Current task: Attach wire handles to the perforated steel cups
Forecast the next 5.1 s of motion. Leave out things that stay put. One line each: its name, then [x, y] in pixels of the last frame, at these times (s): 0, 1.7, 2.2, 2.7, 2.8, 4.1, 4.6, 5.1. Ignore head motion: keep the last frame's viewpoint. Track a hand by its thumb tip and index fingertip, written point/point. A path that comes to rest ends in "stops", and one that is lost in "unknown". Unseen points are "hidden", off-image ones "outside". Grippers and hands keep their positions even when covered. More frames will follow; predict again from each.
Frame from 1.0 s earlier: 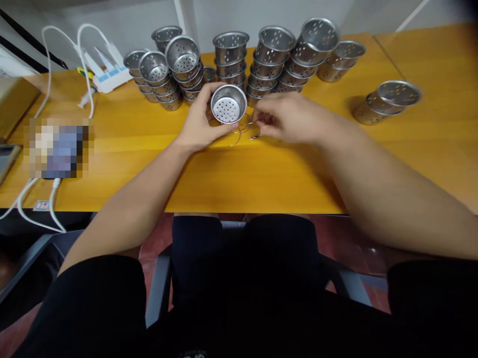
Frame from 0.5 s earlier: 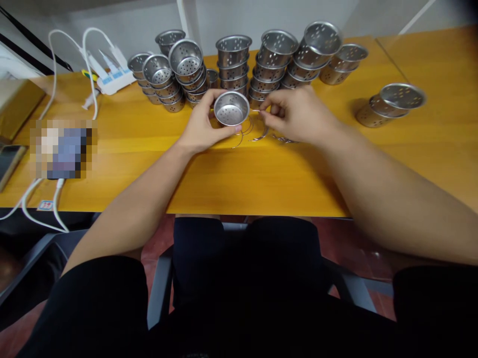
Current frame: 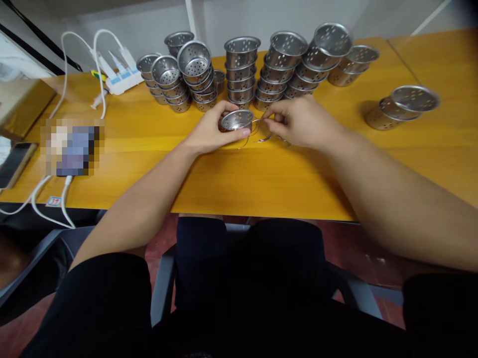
perforated steel cup: [237, 122] [234, 129] [234, 129] [234, 129] [234, 129] [228, 116] [229, 110] [230, 114]
curved wire handle: hidden hidden hidden hidden hidden [260, 119] [256, 99] [256, 95]

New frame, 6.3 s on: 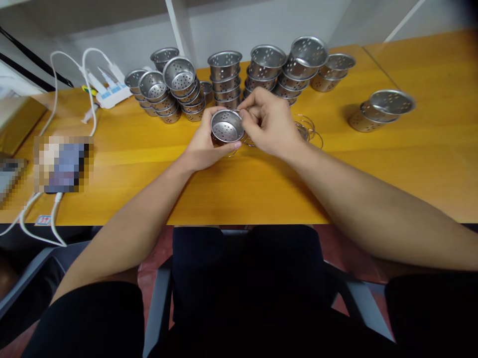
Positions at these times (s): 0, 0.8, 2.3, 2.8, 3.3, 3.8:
curved wire handle: [240, 114] [237, 116] [235, 128] [235, 129] [232, 124] [230, 123]
left hand: [241, 145]/[227, 110] [240, 154]/[227, 111] [236, 149]/[229, 114] [237, 156]/[229, 114] [231, 147]/[222, 106] [230, 147]/[221, 104]
right hand: [226, 123]/[232, 107] [226, 115]/[235, 115] [232, 143]/[240, 128] [231, 147]/[240, 131] [228, 128]/[233, 121] [229, 143]/[224, 133]

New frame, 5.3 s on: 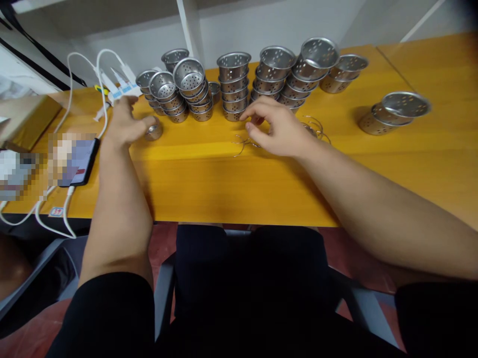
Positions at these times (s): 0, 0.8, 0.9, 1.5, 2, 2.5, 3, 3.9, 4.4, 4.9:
perforated steel cup: [162, 87] [143, 67] [152, 66] [219, 121] [218, 124] [223, 122] [223, 123] [236, 118] [228, 114] [229, 115]
curved wire handle: hidden hidden hidden [253, 139] [252, 123] [249, 111] [248, 109] [256, 104] stops
left hand: [153, 121]/[140, 99] [150, 92]/[154, 87] [152, 87]/[146, 83] [232, 147]/[221, 106] [233, 150]/[223, 112] [232, 143]/[226, 106] [233, 147]/[226, 111] [244, 143]/[240, 105] [239, 140]/[230, 104] [241, 140]/[232, 104]
right hand: [240, 130]/[232, 122] [245, 128]/[236, 122] [252, 130]/[242, 127] [256, 141]/[256, 143] [248, 131]/[248, 131] [248, 110]/[241, 107] [244, 112]/[244, 110] [246, 107]/[253, 106] [252, 101]/[256, 106] [253, 104]/[253, 105]

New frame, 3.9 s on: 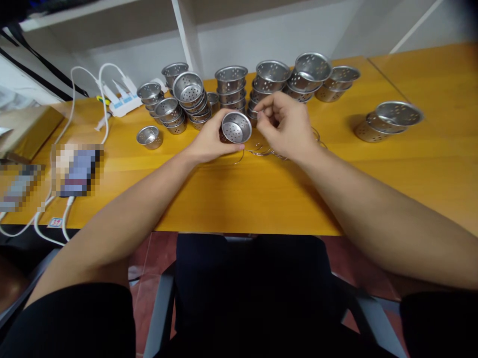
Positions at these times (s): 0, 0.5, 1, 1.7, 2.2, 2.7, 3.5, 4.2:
perforated steel cup: [236, 129] [229, 127] [230, 127] [227, 132] [227, 135] [229, 133] [234, 132] [233, 129]
left hand: [244, 151]/[240, 115] [239, 149]/[230, 114] [241, 148]/[232, 114] [240, 153]/[230, 120] [242, 151]/[231, 123] [240, 152]/[231, 119] stops

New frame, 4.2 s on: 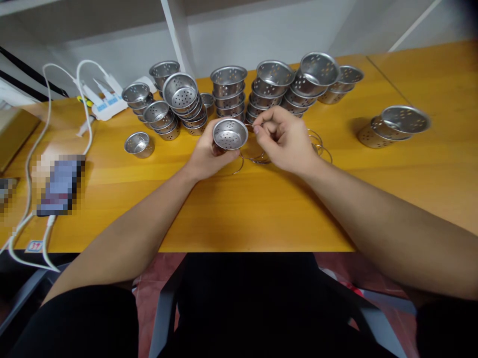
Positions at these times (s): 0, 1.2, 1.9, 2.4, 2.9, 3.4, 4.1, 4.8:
perforated steel cup: [230, 135] [231, 141] [231, 142] [236, 141] [236, 141] [236, 143] [240, 144] [234, 142]
curved wire handle: [250, 126] [246, 129] [248, 130] [249, 130] [248, 129] [247, 132] [248, 133] [250, 139]
left hand: [239, 159]/[231, 121] [246, 162]/[232, 125] [247, 167]/[232, 129] [244, 161]/[238, 126] [245, 164]/[238, 124] [250, 169]/[239, 131] [253, 173]/[242, 128] [249, 164]/[241, 130]
right hand: [245, 131]/[255, 132] [242, 134]/[251, 134] [243, 134]/[250, 135] [243, 134]/[251, 134] [242, 136]/[250, 136] [241, 136]/[249, 138] [240, 135]/[247, 134] [246, 137]/[245, 138]

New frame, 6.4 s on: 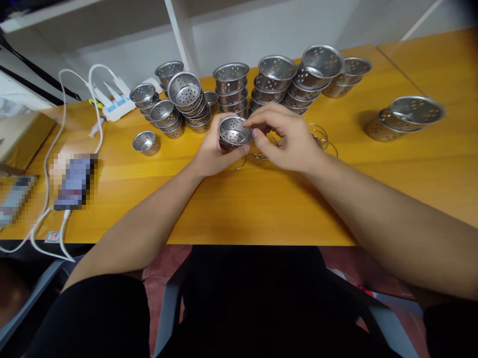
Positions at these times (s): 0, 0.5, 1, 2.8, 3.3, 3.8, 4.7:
perforated steel cup: [235, 133] [234, 134] [234, 135] [170, 147] stops
perforated steel cup: [163, 113] [163, 113] [163, 113] [163, 113] [165, 113] [185, 115] [233, 119]
left hand: [242, 155]/[236, 118] [243, 156]/[235, 118] [247, 155]/[237, 120] [167, 121]/[163, 120] [179, 118]/[166, 121] unknown

